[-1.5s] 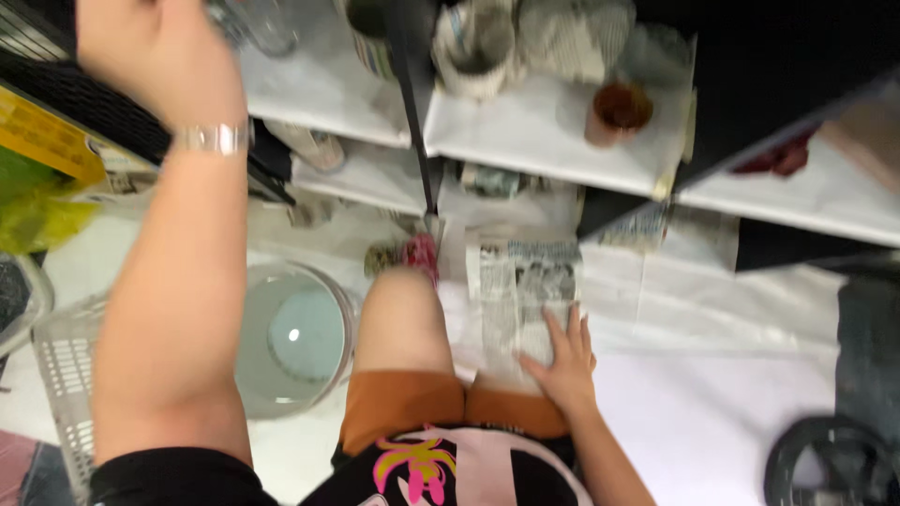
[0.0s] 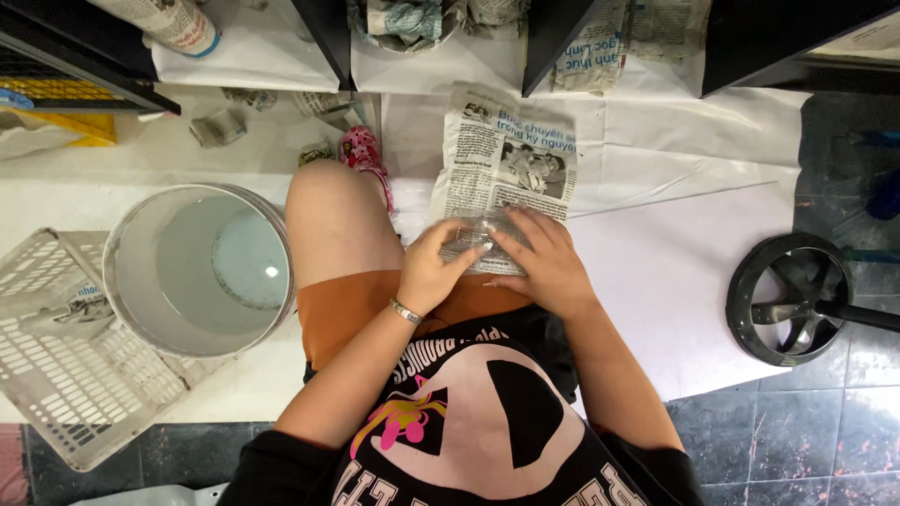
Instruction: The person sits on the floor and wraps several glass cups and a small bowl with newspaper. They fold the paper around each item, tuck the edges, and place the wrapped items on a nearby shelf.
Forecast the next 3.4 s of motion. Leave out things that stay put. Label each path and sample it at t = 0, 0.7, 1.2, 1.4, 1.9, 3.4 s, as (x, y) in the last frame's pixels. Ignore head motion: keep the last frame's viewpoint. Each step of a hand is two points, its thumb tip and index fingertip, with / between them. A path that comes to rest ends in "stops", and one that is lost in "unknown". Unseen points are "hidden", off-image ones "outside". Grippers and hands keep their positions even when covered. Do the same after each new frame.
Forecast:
newspaper sheet with blue headline: (506, 176) (505, 180) (479, 195) (476, 196) (481, 199) (506, 208)
clear glass cup: (482, 242) (484, 234) (485, 263) (485, 265) (487, 264) (502, 270)
left hand: (480, 250)/(465, 225) (451, 257)/(452, 254) (449, 294)/(452, 293) (452, 294)/(452, 293) (462, 300)/(464, 293) (478, 298)/(486, 250)
right hand: (495, 286)/(489, 227) (501, 276)/(500, 219) (511, 289)/(491, 237) (502, 281)/(487, 239) (500, 249)/(492, 215) (557, 239)/(545, 226)

